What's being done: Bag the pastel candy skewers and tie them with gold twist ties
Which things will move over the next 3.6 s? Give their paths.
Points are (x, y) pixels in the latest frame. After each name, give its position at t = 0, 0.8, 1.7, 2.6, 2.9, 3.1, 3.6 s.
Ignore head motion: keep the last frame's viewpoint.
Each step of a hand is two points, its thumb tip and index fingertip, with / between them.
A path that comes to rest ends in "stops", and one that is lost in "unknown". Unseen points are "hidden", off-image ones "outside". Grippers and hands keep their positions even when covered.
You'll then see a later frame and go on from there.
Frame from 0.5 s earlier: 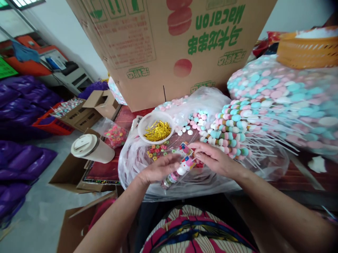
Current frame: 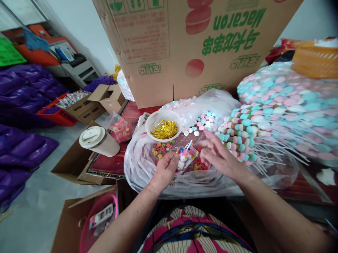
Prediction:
pastel candy skewer: (180, 164) (161, 194) (140, 173) (151, 173) (149, 175) (152, 174) (158, 176)
printed clear candy bag: (181, 162) (161, 195) (140, 174) (151, 174) (149, 177) (152, 176) (158, 177)
left hand: (182, 156)/(181, 167) (176, 174)/(173, 180) (144, 155)/(145, 158) (153, 155)/(154, 159) (152, 158)/(152, 161) (153, 157)/(154, 160) (162, 156)/(163, 157)
right hand: (196, 155)/(194, 140) (180, 169)/(171, 169) unknown

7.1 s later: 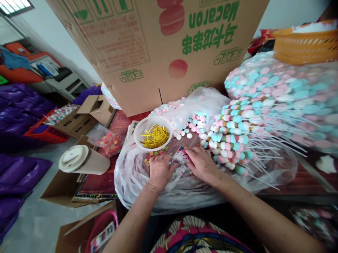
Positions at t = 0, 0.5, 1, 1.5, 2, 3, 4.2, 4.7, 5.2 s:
printed clear candy bag: (178, 162) (181, 166) (195, 175) (196, 169) (186, 161) (186, 173) (190, 175) (189, 177) (187, 174)
left hand: (177, 165)/(172, 161) (178, 171)/(180, 171) (199, 181)/(194, 186) (193, 169)/(190, 178) (185, 168)/(187, 175) (180, 172)/(180, 183) (182, 179)/(179, 193) (182, 178)/(190, 187) (176, 173)/(183, 184)
right hand: (189, 161)/(185, 150) (189, 165)/(190, 171) (202, 172)/(206, 179) (205, 167)/(205, 169) (237, 140)/(242, 149) (279, 172)/(259, 169) (285, 176)/(275, 170) (288, 177)/(272, 173) (285, 180)/(271, 178)

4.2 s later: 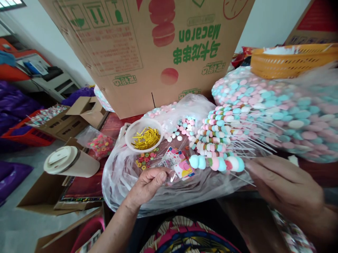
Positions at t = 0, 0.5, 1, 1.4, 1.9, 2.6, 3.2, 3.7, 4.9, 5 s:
pastel candy skewer: (217, 164) (217, 168) (217, 168) (218, 169) (215, 174) (207, 173) (192, 179) (186, 186) (178, 214) (177, 213)
printed clear candy bag: (176, 173) (175, 174) (174, 172) (177, 172) (180, 175) (182, 176) (183, 183) (186, 185) (178, 212) (177, 211)
left hand: (168, 176)/(166, 190) (168, 175)/(176, 184) (163, 171)/(170, 182) (170, 171)/(174, 182) (173, 171)/(174, 182) (178, 174)/(175, 188) (193, 194)/(190, 186) (206, 200)/(198, 193) (188, 182)/(189, 197) (190, 192)/(189, 200)
right hand: (253, 171)/(242, 165) (256, 172)/(242, 168) (253, 174)/(242, 172) (255, 175)/(240, 173) (254, 176)/(239, 176) (243, 171)/(229, 170) (226, 171)/(218, 174) (212, 174)/(214, 181) (184, 185)/(186, 191) (184, 183)/(186, 191)

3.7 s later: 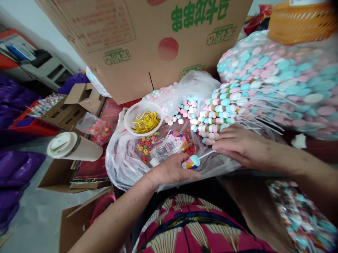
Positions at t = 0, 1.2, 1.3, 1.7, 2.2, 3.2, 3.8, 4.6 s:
pastel candy skewer: (186, 165) (178, 190) (176, 189) (171, 189) (160, 168) (130, 176) (154, 176) (160, 182)
printed clear candy bag: (185, 165) (178, 189) (176, 188) (171, 188) (160, 168) (130, 176) (154, 176) (160, 182)
gold twist tie: hidden hidden hidden hidden hidden (136, 132) (161, 160) (162, 161)
left hand: (205, 177)/(197, 172) (187, 162)/(188, 175) (190, 170)/(189, 178) (182, 168)/(182, 179) (181, 178)/(185, 177) (129, 156)/(135, 160) (155, 157)/(158, 158) (161, 163)/(164, 168)
right hand: (212, 153)/(213, 159) (184, 165)/(185, 170) (184, 163)/(186, 170) (183, 156)/(173, 156) (184, 176)/(189, 186) (137, 134)/(135, 138) (166, 159)/(167, 164) (165, 163)/(162, 139)

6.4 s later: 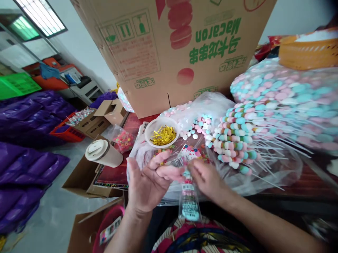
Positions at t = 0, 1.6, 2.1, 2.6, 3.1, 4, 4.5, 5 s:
printed clear candy bag: (185, 157) (185, 157) (185, 157) (185, 157) (186, 161) (216, 173) (218, 168) (216, 168)
right hand: (189, 171)/(192, 180) (327, 162)/(335, 165) unknown

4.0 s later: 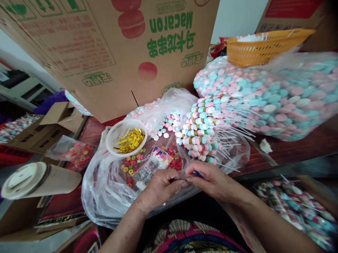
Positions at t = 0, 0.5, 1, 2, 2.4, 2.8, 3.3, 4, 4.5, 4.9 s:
pastel candy skewer: hidden hidden hidden hidden (197, 154) (198, 167) (190, 180) (181, 186) (167, 190) (166, 187)
printed clear candy bag: (184, 178) (184, 173) (183, 173) (163, 165) (165, 168) (173, 172) (178, 185) (174, 196) (164, 190) (171, 183)
left hand: (186, 183)/(182, 192) (185, 176)/(180, 184) (189, 178)/(182, 180) (155, 173)/(161, 177) (154, 172)/(160, 176) (164, 176)/(167, 182) (195, 206)/(189, 194) (202, 205)/(199, 175) (174, 199)/(176, 173) (181, 202)/(181, 188)
right hand: (188, 178)/(188, 179) (191, 169)/(194, 174) (186, 166)/(197, 177) (226, 137)/(218, 134) (234, 150)/(218, 144) (231, 160)/(215, 155) (219, 161)/(203, 157) (201, 172)/(195, 173) (196, 173)/(192, 177) (190, 172)/(192, 178)

